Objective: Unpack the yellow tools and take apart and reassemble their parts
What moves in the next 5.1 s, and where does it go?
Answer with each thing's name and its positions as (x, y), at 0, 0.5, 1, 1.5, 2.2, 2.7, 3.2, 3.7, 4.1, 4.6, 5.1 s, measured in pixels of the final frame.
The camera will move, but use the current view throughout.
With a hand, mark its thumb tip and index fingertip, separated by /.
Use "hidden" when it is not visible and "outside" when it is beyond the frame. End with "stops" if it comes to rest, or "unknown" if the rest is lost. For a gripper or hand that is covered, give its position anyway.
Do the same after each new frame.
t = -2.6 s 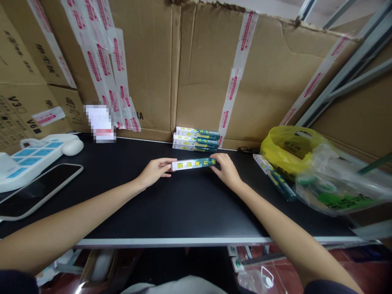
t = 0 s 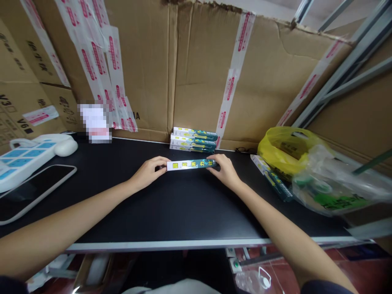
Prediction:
white and green tool box: (192, 164) (194, 166) (198, 166) (203, 165) (203, 172) (229, 163) (236, 164) (233, 167) (241, 151) (246, 164) (246, 164)
yellow tool with metal clip: hidden hidden (173, 167) (175, 165) (177, 171) (180, 168) stops
left hand: (168, 168)/(171, 169) (169, 172)/(166, 173) (169, 172)/(159, 171) (169, 173)/(167, 165) (171, 174)/(173, 171) (169, 170)/(171, 166) stops
right hand: (208, 167)/(207, 160) (210, 167)/(209, 161) (214, 167)/(212, 162) (218, 168)/(216, 160) (208, 174)/(207, 168) (236, 167)/(235, 162) (242, 168)/(242, 162) (236, 170)/(233, 164) (243, 156)/(246, 151) (207, 169)/(205, 169) (202, 173)/(205, 176)

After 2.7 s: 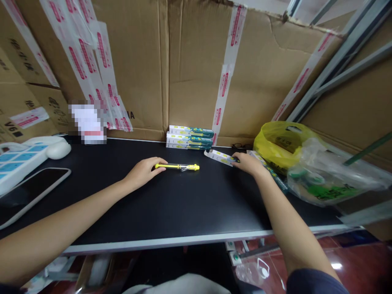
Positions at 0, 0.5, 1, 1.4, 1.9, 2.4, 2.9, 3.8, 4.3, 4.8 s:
white and green tool box: (225, 159) (232, 160) (230, 164) (237, 147) (241, 160) stops
left hand: (166, 168)/(167, 165) (166, 169)/(168, 165) (167, 168)/(168, 165) (167, 169)/(168, 165) (167, 168)/(169, 165) (167, 167)/(168, 166) (172, 181)/(179, 163) (171, 177)/(181, 167) stops
right hand: (233, 163)/(232, 158) (239, 164)/(239, 159) (233, 166)/(230, 160) (240, 152)/(243, 147) (204, 166)/(202, 166) (199, 171)/(202, 174) (199, 169)/(204, 177) (200, 169)/(201, 176) (199, 171)/(200, 174) (199, 175)/(200, 174)

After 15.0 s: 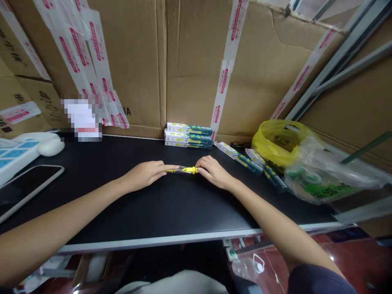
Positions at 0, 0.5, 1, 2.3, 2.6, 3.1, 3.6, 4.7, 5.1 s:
small yellow end cap: (197, 170) (198, 169) (198, 170) (198, 169) (198, 169) (197, 170) (198, 169) (211, 160) (214, 160)
right hand: (198, 169)/(197, 170) (197, 171)/(197, 171) (196, 175)/(197, 169) (197, 171)/(195, 171) (195, 175)/(196, 169) (197, 171)/(197, 170) (198, 168)/(197, 171) (212, 162)/(210, 162) (214, 160)/(212, 159)

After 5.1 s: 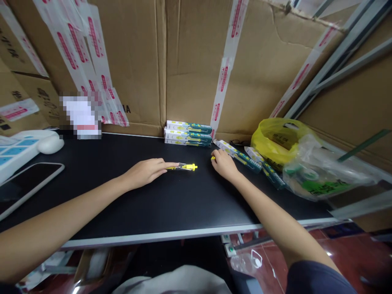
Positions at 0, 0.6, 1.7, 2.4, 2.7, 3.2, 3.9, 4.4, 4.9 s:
yellow tool with metal clip: (176, 167) (180, 170) (182, 162) (182, 161) (182, 162) (182, 162) (181, 164) stops
left hand: (165, 171)/(177, 164) (169, 172)/(179, 161) (182, 165)/(187, 156) (182, 166)/(187, 154) (182, 165)/(187, 154) (181, 165)/(187, 154) (182, 167)/(187, 158) stops
right hand: (213, 159)/(211, 157) (191, 174)/(188, 168) (188, 161)/(189, 166) (188, 165)/(190, 171) (188, 165)/(189, 170) (187, 167)/(189, 170) (190, 162)/(190, 163) stops

